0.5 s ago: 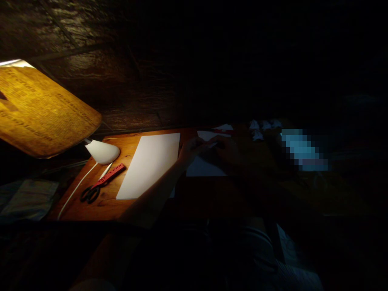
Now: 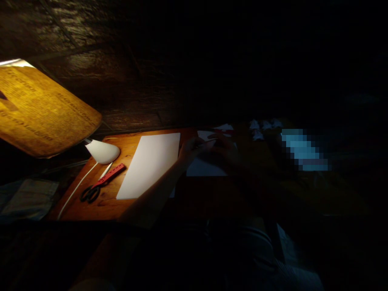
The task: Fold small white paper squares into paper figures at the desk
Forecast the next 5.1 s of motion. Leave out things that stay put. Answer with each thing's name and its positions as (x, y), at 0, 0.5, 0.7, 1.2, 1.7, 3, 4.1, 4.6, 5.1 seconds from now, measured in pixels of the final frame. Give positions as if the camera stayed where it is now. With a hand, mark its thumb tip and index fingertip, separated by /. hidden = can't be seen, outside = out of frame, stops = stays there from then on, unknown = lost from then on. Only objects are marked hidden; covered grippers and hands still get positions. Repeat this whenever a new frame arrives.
left hand: (206, 147)/(202, 145) (206, 147)/(202, 143) (205, 145)/(203, 145) (203, 144)/(199, 143) (204, 148)/(203, 147) (200, 141)/(199, 142) (208, 142)/(203, 152) (203, 146)/(197, 151) (209, 150)/(203, 155)
right hand: (210, 149)/(208, 139) (209, 144)/(213, 150) (208, 146)/(213, 153) (205, 147)/(204, 152) (204, 149)/(207, 153) (204, 152)/(211, 156) (211, 141)/(218, 147) (206, 148)/(213, 153) (209, 146)/(213, 149)

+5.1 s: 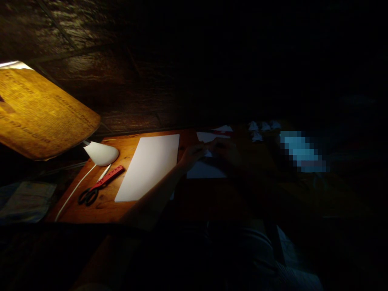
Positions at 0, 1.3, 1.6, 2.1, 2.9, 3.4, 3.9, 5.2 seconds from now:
small folded white paper: (207, 152) (206, 144) (203, 143) (203, 145) (204, 143) (205, 144) stops
left hand: (209, 151)/(202, 157) (208, 150)/(206, 138) (203, 143)/(202, 142) (201, 140)/(201, 142) (204, 146)/(203, 144) (207, 147)/(198, 149) (206, 148)/(199, 148) (207, 150)/(202, 149)
right hand: (208, 147)/(212, 150) (210, 141)/(212, 142) (207, 146)/(210, 143) (209, 144)/(207, 144) (206, 148)/(204, 140) (208, 152)/(208, 143) (205, 148)/(208, 147) (208, 146)/(211, 149)

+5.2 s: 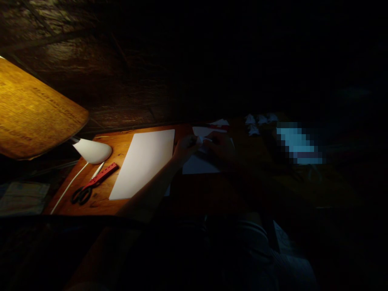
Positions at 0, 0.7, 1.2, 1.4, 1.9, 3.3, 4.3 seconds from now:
right hand: (203, 141)/(207, 144) (200, 146)/(202, 142) (202, 144)/(203, 135) (204, 142)/(204, 134) (208, 142)/(202, 140) (206, 144)/(201, 142) (200, 146)/(199, 142)

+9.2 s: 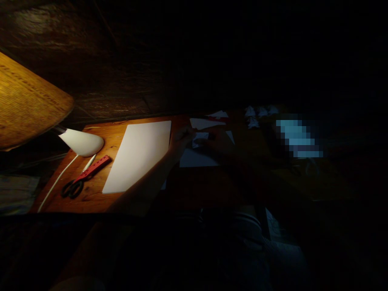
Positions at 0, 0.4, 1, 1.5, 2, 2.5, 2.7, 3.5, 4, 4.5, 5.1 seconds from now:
left hand: (197, 134)/(191, 139) (202, 137)/(192, 141) (200, 136)/(192, 139) (201, 137)/(191, 140) (197, 136)/(190, 140) (201, 136)/(196, 137) (196, 135)/(195, 133) (194, 136)/(192, 132) (196, 139)/(195, 135) (197, 140)/(197, 135) (200, 144)/(197, 141)
right hand: (194, 141)/(195, 137) (197, 138)/(199, 137) (196, 135)/(203, 138) (196, 136)/(202, 138) (196, 135)/(202, 139) (200, 129)/(204, 137) (199, 134)/(202, 129) (203, 130)/(201, 129) (206, 136)/(201, 136) (204, 136)/(202, 138) (203, 130)/(204, 133)

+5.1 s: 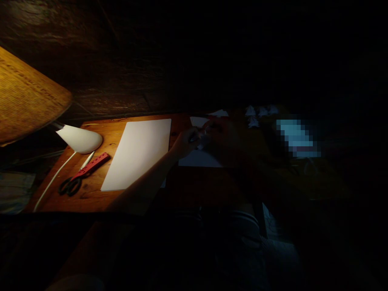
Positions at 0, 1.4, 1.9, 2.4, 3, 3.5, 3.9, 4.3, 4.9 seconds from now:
left hand: (200, 143)/(197, 139) (203, 139)/(201, 139) (202, 143)/(199, 144) (207, 138)/(200, 142) (206, 139)/(203, 138) (202, 135)/(197, 137) stops
right hand: (204, 128)/(204, 131) (199, 130)/(206, 134) (197, 135)/(200, 136) (199, 127)/(207, 134) (200, 128)/(208, 134) (202, 128)/(205, 132) (200, 130)/(206, 133) stops

